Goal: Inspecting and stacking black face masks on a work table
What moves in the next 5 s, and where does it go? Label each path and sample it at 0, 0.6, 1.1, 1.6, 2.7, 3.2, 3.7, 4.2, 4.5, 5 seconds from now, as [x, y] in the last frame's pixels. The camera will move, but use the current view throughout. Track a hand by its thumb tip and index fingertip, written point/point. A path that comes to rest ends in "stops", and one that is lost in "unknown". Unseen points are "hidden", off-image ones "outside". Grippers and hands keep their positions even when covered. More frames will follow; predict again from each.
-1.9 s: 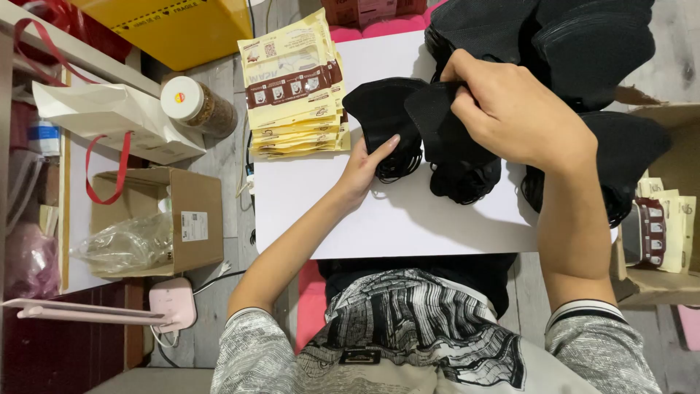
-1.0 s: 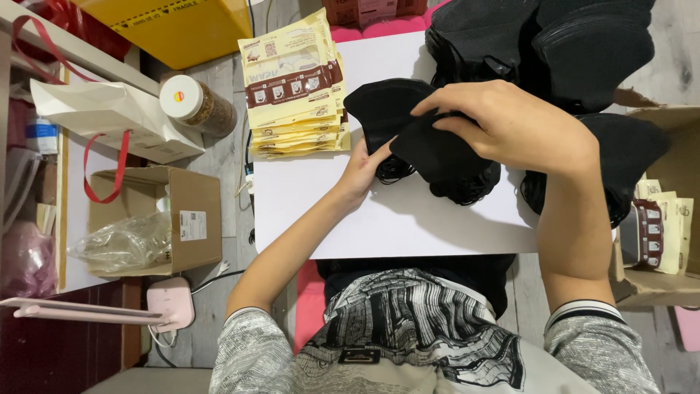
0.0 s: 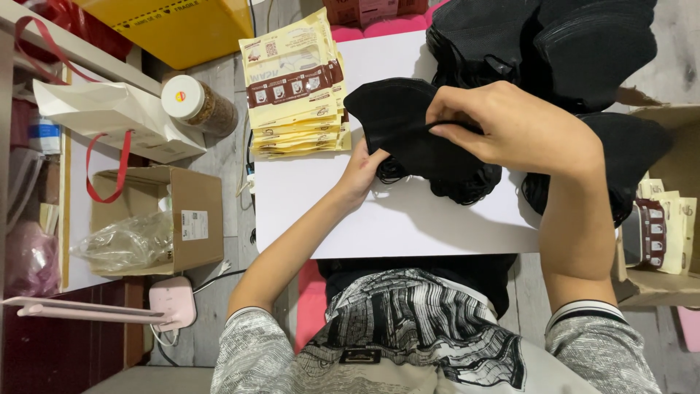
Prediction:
stack of black face masks: [387, 113] [391, 113] [392, 117] [392, 114] [400, 135] [400, 135] [398, 173] [389, 209] [374, 197] [378, 198]
black face mask: [431, 151] [421, 163] [401, 167] [397, 148] [401, 135] hidden hidden hidden hidden hidden
left hand: [394, 145]/[393, 132] [399, 140]/[401, 130] [401, 141]/[406, 132] [397, 150]/[400, 135] [402, 162]/[403, 141] [398, 163]/[399, 142] [322, 156]/[378, 146] [398, 229]/[398, 201] [392, 210]/[375, 185] [395, 216]/[387, 188]
right hand: [438, 133]/[435, 124] [437, 151]/[426, 140] [418, 158]/[437, 145] [413, 132]/[434, 124] [416, 112]/[444, 105] [414, 106]/[427, 78] [406, 163]/[412, 115] [383, 220]/[380, 181] [380, 216]/[386, 156] [381, 213]/[386, 151]

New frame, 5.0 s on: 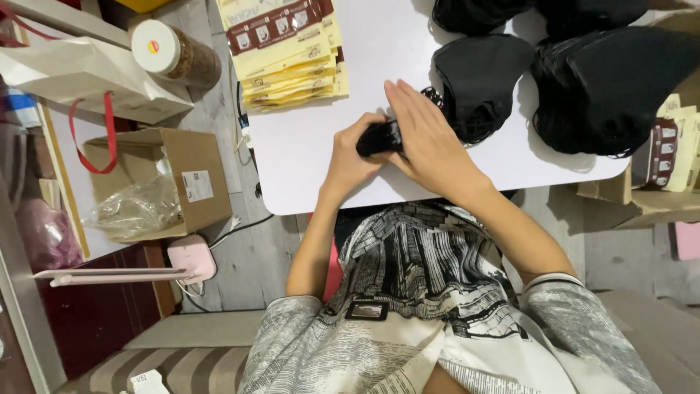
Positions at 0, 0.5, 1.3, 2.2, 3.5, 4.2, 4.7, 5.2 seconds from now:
stack of black face masks: [380, 138] [379, 139] [382, 135] [404, 148] [410, 128] [407, 90] [396, 77] [399, 74]
black face mask: [481, 77] [481, 77] [481, 77] [481, 77] [481, 77] [481, 77] [481, 77] [470, 61]
left hand: [398, 155]/[388, 127] [399, 147]/[389, 129] [389, 145]/[386, 127] [393, 146]/[389, 123] [425, 150]/[420, 121] [437, 110]/[438, 89] [412, 94]/[408, 71] [419, 91]/[414, 69]
right hand: [383, 153]/[385, 86] [385, 154]/[388, 87] [389, 148]/[379, 118] [422, 145]/[431, 123] [428, 115]/[439, 99] [475, 74]/[496, 45] [466, 88]/[462, 82] [469, 81]/[474, 52]

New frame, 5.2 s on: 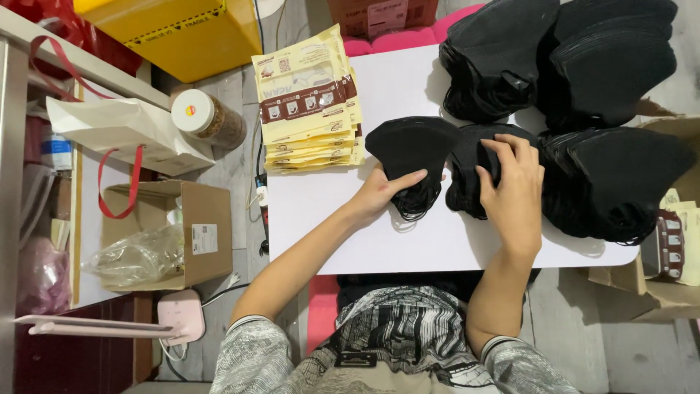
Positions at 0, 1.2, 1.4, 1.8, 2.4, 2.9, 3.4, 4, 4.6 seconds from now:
black face mask: [481, 153] [481, 150] [482, 155] [491, 159] [503, 195] [482, 221] [425, 239] [410, 186] [414, 179]
left hand: [432, 174]/[427, 154] [429, 174]/[422, 155] [430, 175]/[424, 154] [427, 174]/[420, 153] [436, 177]/[430, 158] [434, 178]/[429, 157] [431, 175]/[424, 162] [433, 179]/[421, 170] [372, 185]/[369, 174]
right hand: [479, 169]/[483, 145] [476, 170]/[488, 137] [478, 166]/[483, 146] [492, 165]/[504, 143] [499, 196]/[513, 156] [516, 203]/[488, 184] [450, 216]/[434, 214] [441, 174]/[442, 161] [442, 163]/[457, 163]

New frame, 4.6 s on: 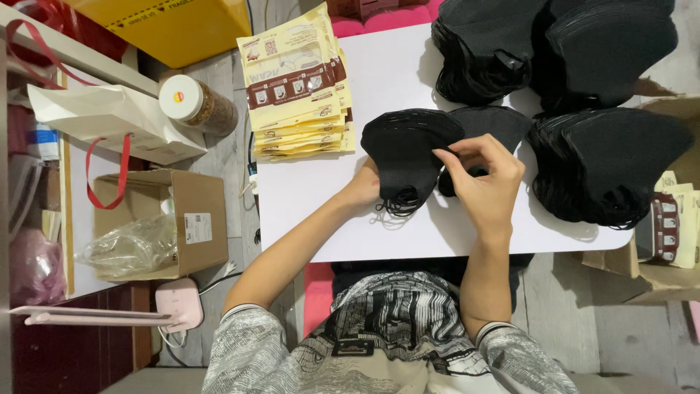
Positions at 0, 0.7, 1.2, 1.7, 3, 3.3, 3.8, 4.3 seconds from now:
left hand: [365, 170]/[363, 160] [350, 189]/[352, 176] [407, 179]/[409, 163] [388, 161]/[409, 157] [424, 182]/[425, 156] [430, 185]/[428, 158] [432, 183]/[429, 157] [423, 168]/[418, 146]
right hand: [435, 147]/[451, 147] [440, 140]/[460, 147] [442, 142]/[476, 122] [445, 145]/[465, 123] [442, 142]/[464, 123] [443, 142]/[465, 123] [443, 144]/[464, 125] [465, 145]/[475, 128]

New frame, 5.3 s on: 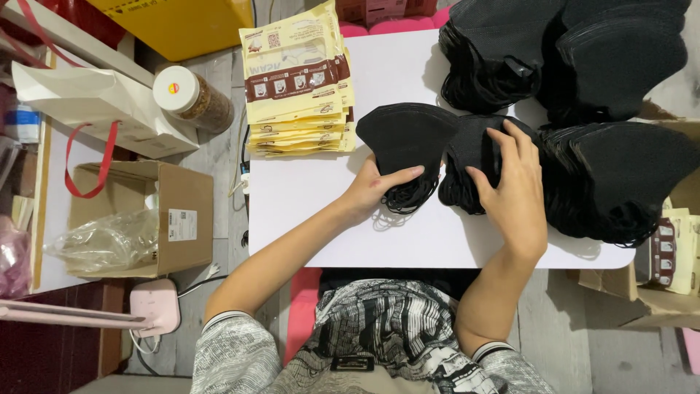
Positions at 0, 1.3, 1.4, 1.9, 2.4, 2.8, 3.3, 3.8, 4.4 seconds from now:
black face mask: [479, 147] [478, 145] [478, 145] [480, 148] [482, 149] [487, 151] [500, 157] [489, 190] [448, 190]
right hand: [469, 169]/[489, 133] [475, 169]/[488, 134] [480, 167]/[487, 135] [485, 167]/[491, 136] [482, 169]/[508, 160] [487, 168]/[510, 175] [509, 170]/[529, 181] [484, 196]/[525, 216] [445, 209]/[472, 215]

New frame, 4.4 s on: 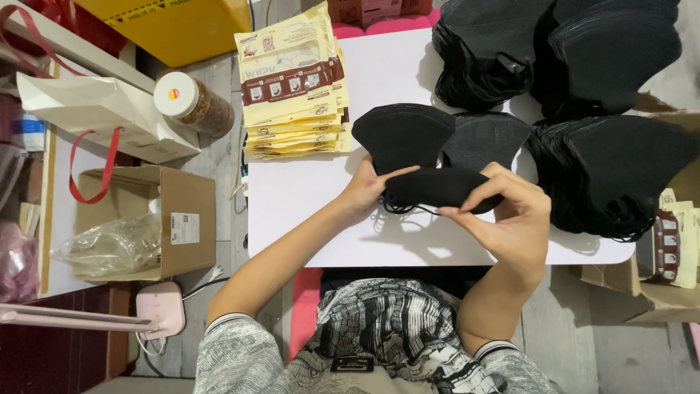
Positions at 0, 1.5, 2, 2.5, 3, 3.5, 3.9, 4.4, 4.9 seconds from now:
stack of black face masks: [404, 142] [411, 157] [412, 160] [414, 163] [412, 165] [413, 167] [420, 173] [422, 194] [411, 208]
black face mask: [437, 187] [410, 168] [413, 166] [414, 170] [412, 171] [414, 171] [420, 176] hidden hidden
left hand: [419, 171]/[414, 151] [429, 186]/[420, 164] [425, 191]/[423, 163] [417, 198]/[421, 166] [412, 202]/[417, 168] [429, 213]/[423, 163] [421, 220]/[421, 173] [375, 207]/[412, 161] [410, 228]/[412, 194]
right hand: [438, 206]/[465, 212] [440, 165]/[452, 158] [442, 155]/[465, 142] [442, 157]/[479, 118] [436, 165]/[469, 122] [440, 164]/[472, 123] [448, 163]/[484, 121] [442, 194]/[509, 134] [419, 223]/[438, 160]

